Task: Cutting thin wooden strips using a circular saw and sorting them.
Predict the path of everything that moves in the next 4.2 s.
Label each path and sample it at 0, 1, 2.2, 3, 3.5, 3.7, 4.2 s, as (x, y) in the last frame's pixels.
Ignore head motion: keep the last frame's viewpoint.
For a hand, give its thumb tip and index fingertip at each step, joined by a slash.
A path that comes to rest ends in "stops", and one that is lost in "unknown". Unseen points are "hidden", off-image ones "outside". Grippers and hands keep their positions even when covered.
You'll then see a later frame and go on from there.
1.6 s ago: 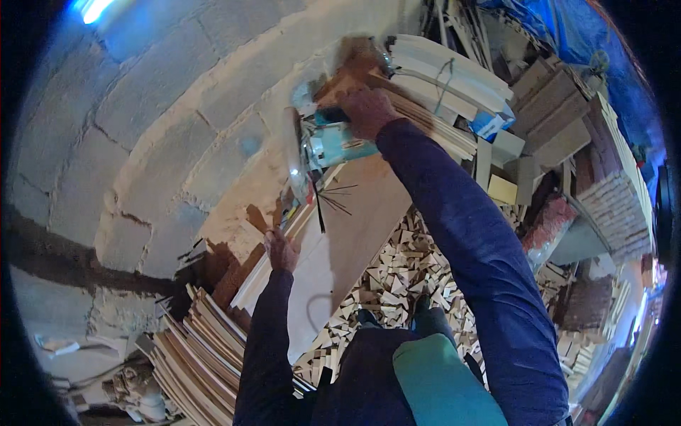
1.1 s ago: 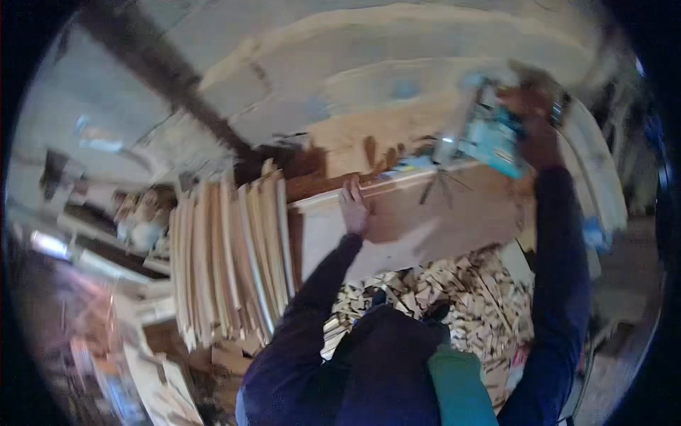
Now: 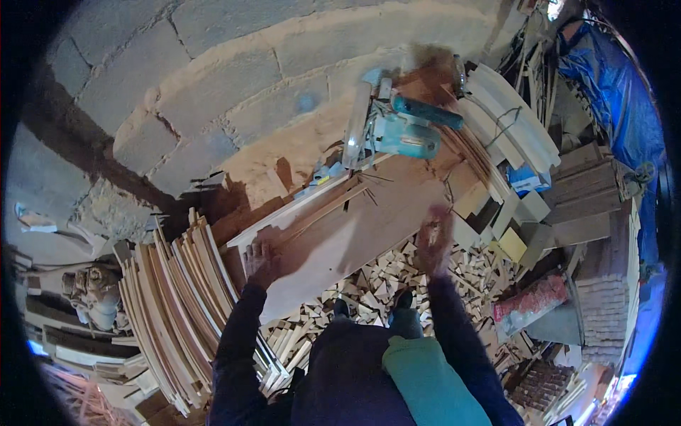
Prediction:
small bunch of thin wooden strips: (316, 214) (485, 156) (460, 158) (457, 160) (453, 162) (452, 162) (461, 166)
left hand: (277, 259)/(268, 241) (435, 278)/(431, 269) (385, 331)/(383, 328) (388, 333)/(383, 330) (389, 329)/(384, 327) (388, 327)/(384, 326) (382, 329)/(377, 325)
right hand: (429, 225)/(434, 211) (490, 190)/(491, 186) (465, 167)/(466, 160) (461, 174)/(463, 164) (457, 176)/(459, 168) (456, 175)/(459, 165) (446, 225)/(447, 221)

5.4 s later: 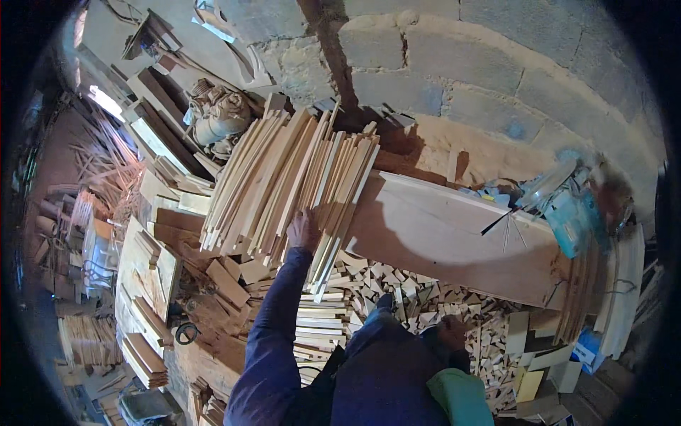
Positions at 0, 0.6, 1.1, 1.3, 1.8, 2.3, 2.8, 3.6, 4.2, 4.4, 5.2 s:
small bunch of thin wooden strips: hidden hidden (345, 193) (346, 198) (361, 219) (417, 235) (419, 237) (416, 246) (408, 261) (406, 259) (414, 258)
left hand: (314, 224)/(311, 214) (317, 222)/(308, 215) (333, 233)/(326, 225) (334, 229)/(328, 223) (353, 253)/(356, 250) (387, 291)/(384, 285) (383, 295)/(383, 286) (380, 297)/(378, 287) (382, 291)/(389, 294) (381, 287)/(392, 292) (387, 285)/(395, 286)
right hand: (441, 325)/(444, 322) (434, 320)/(437, 315) (405, 289)/(406, 286) (400, 287)/(402, 285) (402, 232)/(394, 227) (430, 231)/(411, 226) (426, 240)/(412, 232) (417, 260)/(406, 245) (420, 244)/(414, 243) (419, 243)/(416, 239) (429, 238)/(423, 238)

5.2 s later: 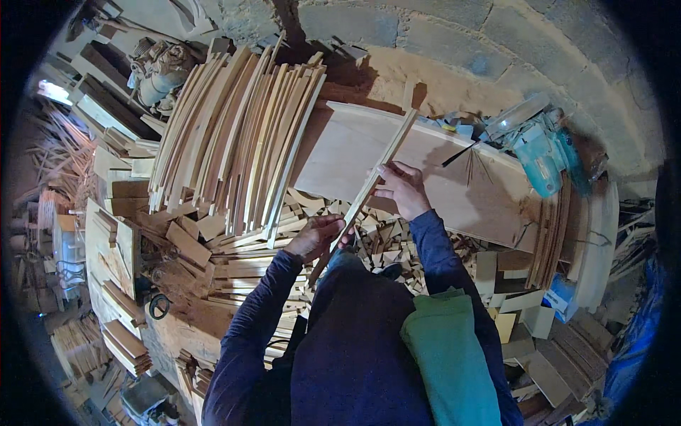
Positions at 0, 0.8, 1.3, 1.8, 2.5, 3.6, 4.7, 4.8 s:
small bunch of thin wooden strips: (368, 190) (365, 206) (372, 202) (370, 207) (378, 167) (411, 133) stops
left hand: (339, 222)/(350, 223) (336, 225)/(344, 228) (353, 233)/(355, 230) (356, 219)/(362, 225) (348, 212)/(349, 202) (372, 136)/(382, 119) (331, 128)/(320, 115) (313, 126)/(303, 118)
right hand: (384, 167)/(377, 168) (397, 172)/(382, 164) (399, 171)/(382, 165) (407, 166)/(392, 158) (404, 154)/(392, 140) (457, 171)/(475, 163) (453, 163)/(466, 153) (455, 164)/(469, 153)

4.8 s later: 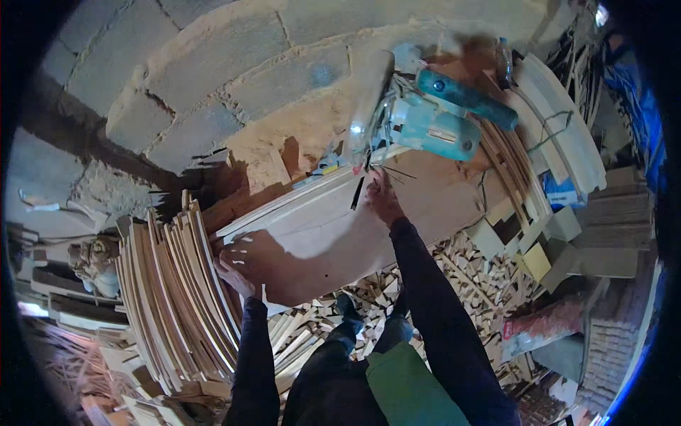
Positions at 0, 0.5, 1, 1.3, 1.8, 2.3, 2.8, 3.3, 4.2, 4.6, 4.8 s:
left hand: (224, 260)/(214, 257) (236, 250)/(219, 247) (303, 210)/(284, 183) (311, 200)/(298, 175) (251, 243)/(231, 236) (237, 246)/(217, 239) (235, 244)/(218, 240) (282, 233)/(260, 215) (317, 195)/(301, 173) (317, 198)/(301, 178) (317, 201)/(302, 177)
right hand: (369, 190)/(374, 167) (371, 188)/(379, 166) (369, 184)/(370, 169) (368, 193)/(376, 164) (371, 183)/(375, 167) (365, 191)/(375, 166) (368, 188)/(373, 167) (380, 194)/(385, 176) (368, 213)/(374, 199) (352, 190)/(361, 177) (357, 196)/(368, 181)

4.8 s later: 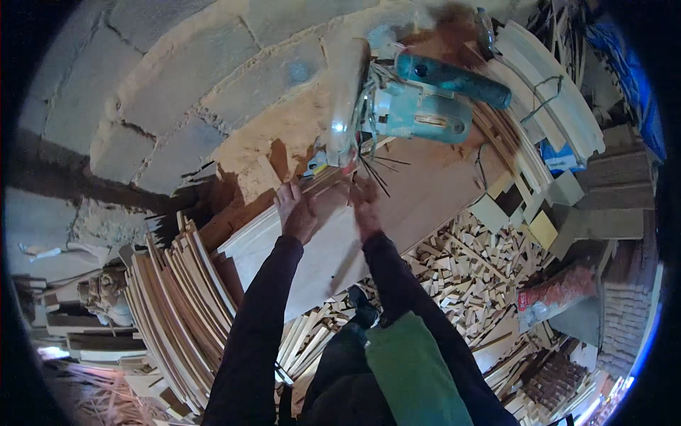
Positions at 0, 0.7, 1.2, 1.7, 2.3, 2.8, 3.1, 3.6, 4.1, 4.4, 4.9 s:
teal circular miter saw: (408, 106) (408, 106) (411, 102) (409, 104) (391, 104) (414, 104) (402, 108) (397, 136) (403, 146) stops
left hand: (312, 202)/(294, 180) (315, 195)/(294, 175) (317, 197)/(298, 180) (317, 197)/(301, 182) (307, 189)/(295, 172) (315, 196)/(303, 181) stops
right hand: (352, 191)/(361, 174) (446, 48)/(451, 18) (413, 72)/(426, 62) (414, 73)/(423, 68) (371, 67)/(382, 47) (411, 74)/(410, 64) (407, 85)/(417, 74) (399, 145)/(413, 107) (389, 185)/(408, 139) (383, 201)/(415, 173) (384, 205)/(414, 174)

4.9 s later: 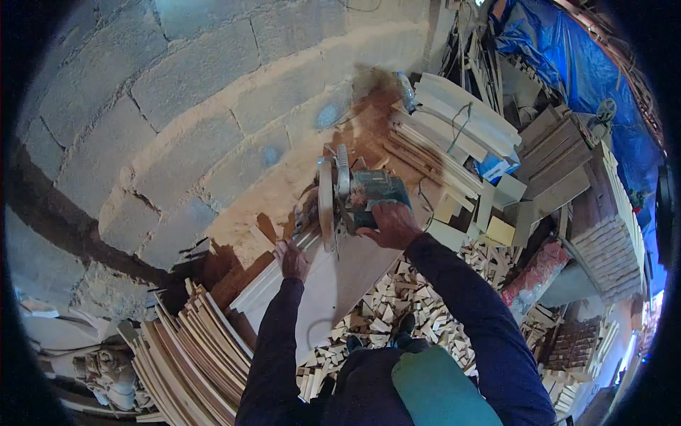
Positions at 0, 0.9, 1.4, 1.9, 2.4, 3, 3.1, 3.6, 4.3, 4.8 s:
teal circular miter saw: (364, 196) (361, 177) (359, 172) (360, 161) stops
small bunch of thin wooden strips: (285, 261) (284, 263) (284, 263) (285, 263) (282, 267) (294, 272) (298, 266) (316, 268) (377, 247) (401, 232)
left hand: (304, 250)/(287, 239) (303, 251)/(289, 241) (303, 252)/(287, 242) (304, 252)/(290, 240) (268, 309)/(246, 304) (271, 317)/(252, 316) (282, 307)/(265, 299) (308, 310)/(297, 303) (411, 271)/(406, 275) (430, 270)/(420, 269)
right hand: (361, 233)/(375, 209) (381, 178)/(368, 163) (379, 162)/(362, 150) (386, 145)/(379, 132) (387, 136)/(371, 114) (387, 139)/(372, 120) (388, 139)/(377, 124) (380, 143)/(372, 130) (458, 251)/(457, 245) (476, 282)/(476, 280)

